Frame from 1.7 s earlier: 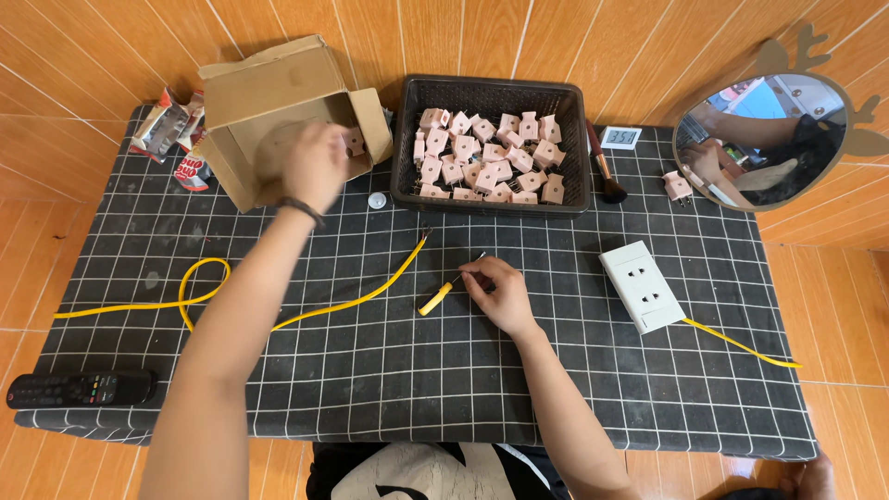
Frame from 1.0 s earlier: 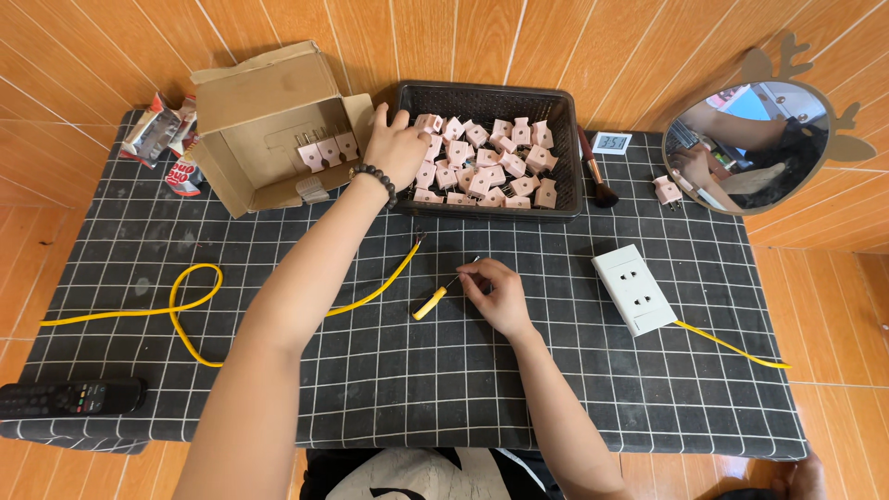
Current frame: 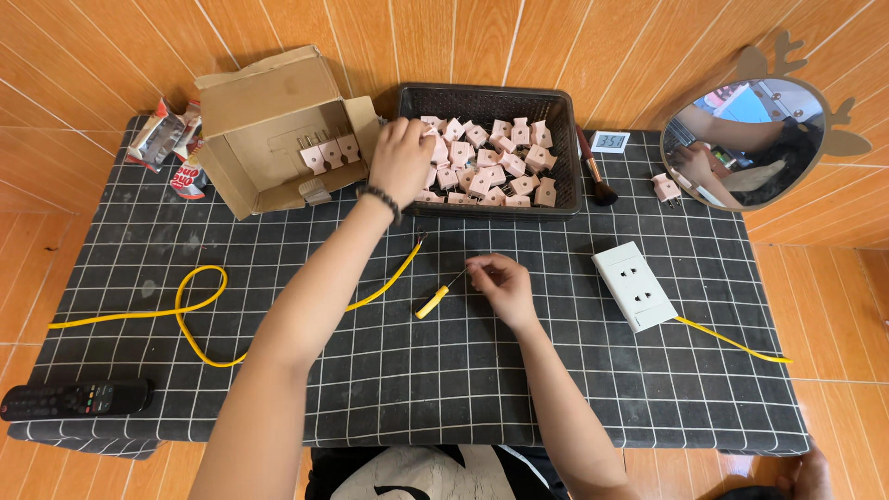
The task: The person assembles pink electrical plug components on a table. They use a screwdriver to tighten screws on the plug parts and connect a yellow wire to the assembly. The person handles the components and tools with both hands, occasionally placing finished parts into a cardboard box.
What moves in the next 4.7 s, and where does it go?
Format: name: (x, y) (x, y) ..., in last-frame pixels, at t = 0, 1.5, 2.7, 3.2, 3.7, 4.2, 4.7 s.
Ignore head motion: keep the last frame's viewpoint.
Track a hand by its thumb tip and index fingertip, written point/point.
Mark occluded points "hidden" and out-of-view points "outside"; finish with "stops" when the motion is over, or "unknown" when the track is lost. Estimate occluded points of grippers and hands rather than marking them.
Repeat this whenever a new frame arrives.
pink plug body: hidden (491, 264) (507, 242) (502, 242) (505, 239) (492, 248) (493, 249)
yellow-handled screwdriver: (436, 299) (440, 294) (444, 256) (444, 257) (442, 254) (426, 261) (425, 261)
left hand: (431, 143)/(437, 138) (447, 295)/(449, 273) (440, 262)/(447, 253) (440, 262)/(448, 252) (436, 261)/(449, 251) (423, 251)/(428, 255) (419, 248)/(425, 258)
right hand: (471, 267)/(466, 261) (498, 250)/(476, 253) (519, 241)/(499, 217) (512, 243)/(499, 219) (508, 244)/(506, 219) (492, 258)/(496, 230) (488, 259)/(494, 228)

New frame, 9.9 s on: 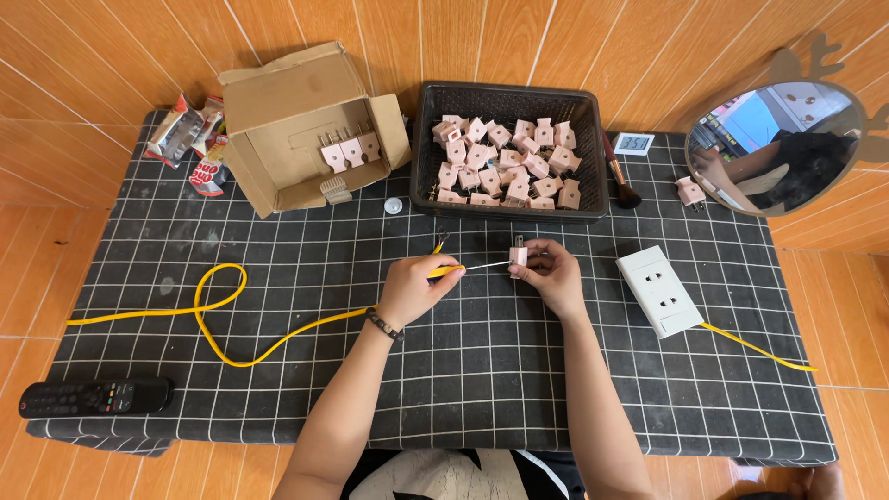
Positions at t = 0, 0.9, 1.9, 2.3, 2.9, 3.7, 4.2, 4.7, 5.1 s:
pink plug body: (518, 257) (532, 257) (546, 263) (542, 261) (535, 258) stops
brass plug pin: hidden hidden hidden (526, 271) (539, 250) (520, 254) stops
left hand: (459, 269)/(458, 265) (453, 263)/(449, 261) (454, 265)/(450, 260) (455, 265)/(451, 260) (456, 261)/(453, 257) (458, 264)/(463, 254) (454, 261)/(463, 254) (447, 256)/(452, 254) (446, 256)/(452, 259)
right hand: (506, 268)/(524, 241) (527, 257)/(529, 238) (555, 251)/(555, 238) (507, 272)/(513, 264) (528, 245)/(529, 245) (528, 249)/(520, 242) (523, 253)/(520, 248) stops

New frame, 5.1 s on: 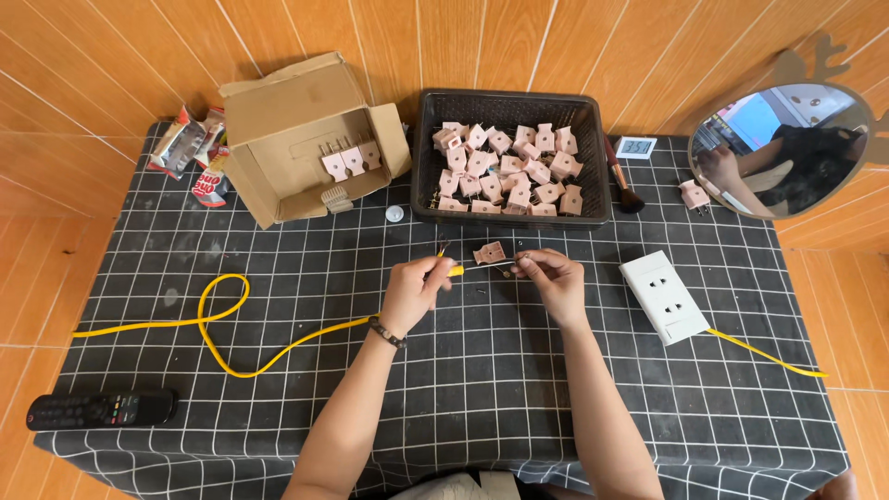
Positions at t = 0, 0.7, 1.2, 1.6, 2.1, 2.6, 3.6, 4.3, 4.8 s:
yellow-handled screwdriver: (454, 271) (458, 273) (454, 275) (496, 326) (485, 326) stops
long yellow wire: (265, 368) (265, 368) (265, 368) (265, 368) (265, 368) (265, 368) (270, 363) (285, 353) (286, 354)
brass plug pin: (518, 261) (522, 265) (525, 269) (527, 265) (520, 267) (503, 280) (507, 275) (501, 281) (498, 282)
left hand: (449, 263)/(455, 266) (455, 267)/(460, 263) (458, 270)/(457, 262) (499, 329)/(504, 319) (430, 273)/(437, 258) (489, 294)/(495, 283) (438, 275)/(442, 255) (485, 291)/(494, 279) (489, 294)/(490, 283)
right hand: (521, 256)/(518, 254) (524, 259)/(521, 256) (530, 257)/(528, 255) (532, 254)/(529, 254) (523, 262)/(520, 259) (507, 277)/(506, 270) (512, 271)/(511, 265) (507, 274)/(505, 268) (506, 276)/(504, 270)

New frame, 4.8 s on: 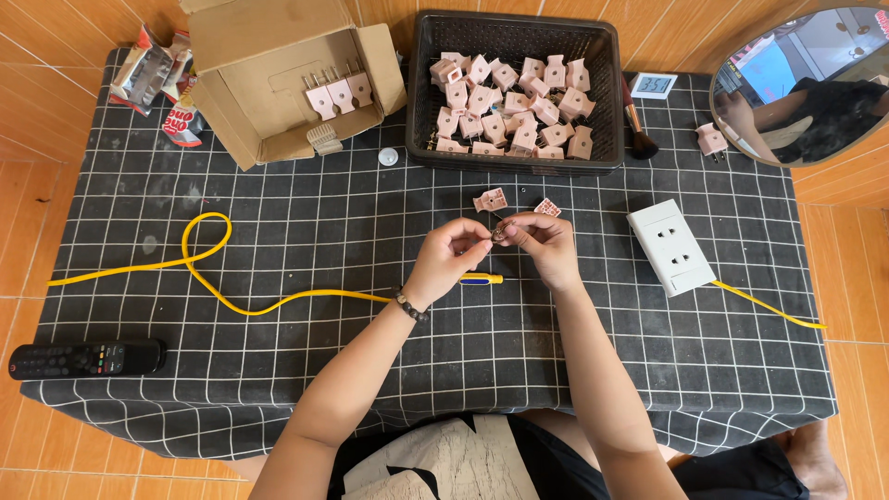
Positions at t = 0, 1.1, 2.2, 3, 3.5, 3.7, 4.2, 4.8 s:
left hand: (489, 247)/(489, 235) (482, 236)/(481, 226) (483, 228)/(483, 216) (482, 227)/(480, 222) (483, 236)/(492, 234) (482, 240)/(491, 240) (483, 245)/(479, 247) (478, 239)/(482, 238)
right hand: (507, 228)/(505, 221) (497, 239)/(495, 231) (493, 238)/(496, 226) (490, 233)/(491, 230) (490, 240)/(489, 237) (488, 243)/(488, 243) (484, 249)/(482, 246) (490, 246)/(490, 245)

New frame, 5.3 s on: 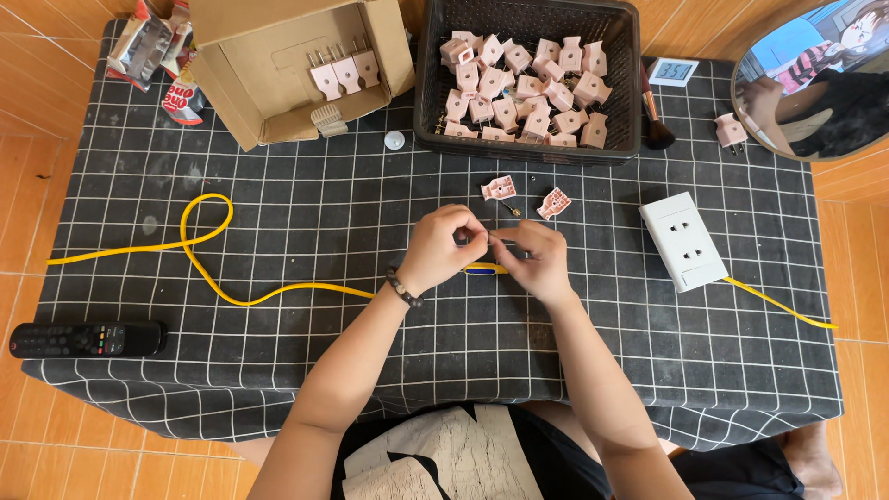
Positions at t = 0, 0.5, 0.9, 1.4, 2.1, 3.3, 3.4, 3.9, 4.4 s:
brass plug pin: (493, 237) (498, 234) (495, 238) (491, 237) (493, 229) (506, 219) (507, 221) (511, 237) (513, 227)
left hand: (487, 235)/(482, 239) (487, 233)/(491, 232) (486, 234)/(484, 238) (485, 236)/(486, 236) (477, 224)/(486, 223) (492, 229)/(498, 227) stops
right hand: (491, 239)/(489, 235) (492, 237)/(491, 239) (492, 242)/(493, 242) (488, 241)/(488, 238) (495, 238)/(495, 236) (512, 215)/(511, 216) (513, 215)/(510, 214) (572, 205)/(539, 186) (539, 207)/(511, 201)

